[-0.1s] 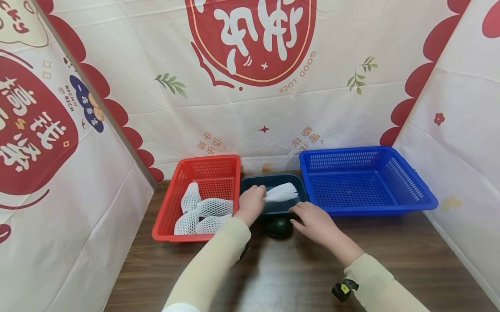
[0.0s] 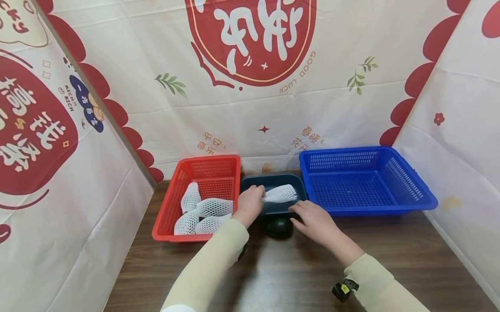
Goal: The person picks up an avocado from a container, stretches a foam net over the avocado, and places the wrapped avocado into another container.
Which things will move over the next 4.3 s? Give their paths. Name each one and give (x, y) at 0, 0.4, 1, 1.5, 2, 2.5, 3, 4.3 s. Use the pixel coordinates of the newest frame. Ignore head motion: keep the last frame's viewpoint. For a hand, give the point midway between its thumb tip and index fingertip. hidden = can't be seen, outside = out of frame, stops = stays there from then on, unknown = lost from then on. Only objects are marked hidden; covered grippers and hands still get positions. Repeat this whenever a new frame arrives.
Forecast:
dark green avocado: (278, 227) (278, 227) (278, 227) (278, 227) (278, 227) (278, 227) (277, 227) (296, 208)
white foam net sleeve: (279, 194) (276, 197) (275, 205) (274, 208) (273, 214) (267, 214) (262, 213) (262, 213)
left hand: (270, 197) (266, 200) (266, 209) (277, 208) (280, 212) (272, 211) (267, 211) (266, 214)
right hand: (298, 215) (300, 207) (300, 207) (294, 211) (292, 212) (298, 221) (293, 221) (311, 201)

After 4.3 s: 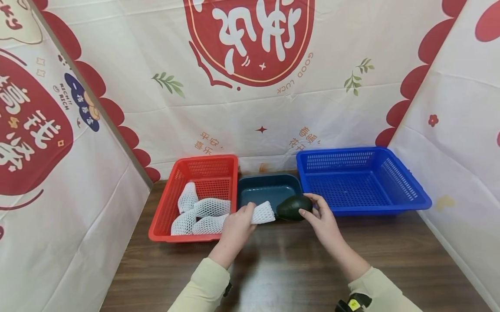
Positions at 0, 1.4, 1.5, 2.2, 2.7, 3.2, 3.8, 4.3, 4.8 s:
dark green avocado: (295, 208) (276, 213) (275, 212) (272, 214) (268, 214) (266, 214) (265, 216) stops
white foam net sleeve: (260, 213) (265, 214) (266, 214) (263, 215) (265, 214) (266, 215) (269, 216) stops
left hand: (263, 214) (271, 213) (273, 213) (272, 213) (274, 211) (276, 210) (279, 211) (282, 212) (284, 214)
right hand: (309, 201) (288, 209) (287, 209) (291, 212) (288, 213) (287, 213) (287, 215) stops

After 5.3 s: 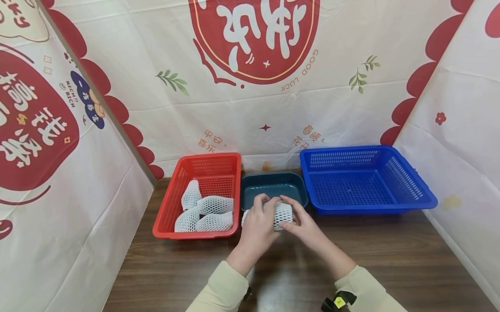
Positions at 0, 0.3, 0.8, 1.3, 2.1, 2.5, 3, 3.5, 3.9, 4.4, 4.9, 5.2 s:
dark green avocado: (273, 216) (275, 215) (285, 204) (277, 203) (270, 201) (271, 199) (270, 197) (260, 200) (247, 203) (244, 208) (229, 199) (217, 192)
white foam net sleeve: (278, 216) (280, 214) (283, 203) (276, 200) (270, 198) (271, 196) (270, 195) (259, 198) (246, 201) (244, 206) (229, 196) (220, 189)
left hand: (289, 213) (291, 213) (280, 208) (277, 201) (274, 197) (274, 196) (272, 196) (267, 196) (254, 194) (248, 202) (239, 200) (226, 193)
right hand: (289, 208) (287, 211) (295, 207) (289, 215) (285, 208) (286, 207) (285, 207) (273, 210) (265, 221) (265, 217) (252, 218) (240, 229)

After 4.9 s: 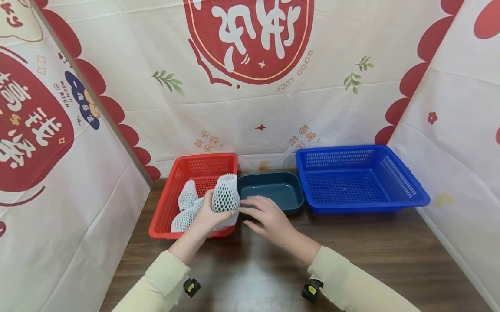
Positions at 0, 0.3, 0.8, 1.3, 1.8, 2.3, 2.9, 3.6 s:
dark green avocado: (225, 198) (214, 192) (207, 184) (212, 184) (215, 185) stops
white foam net sleeve: (225, 196) (216, 189) (211, 184) (216, 184) (220, 186) stops
left hand: (236, 199) (222, 192) (215, 186) (219, 185) (222, 186) (223, 188) (224, 190) (221, 186)
right hand: (248, 217) (237, 229) (232, 234) stops

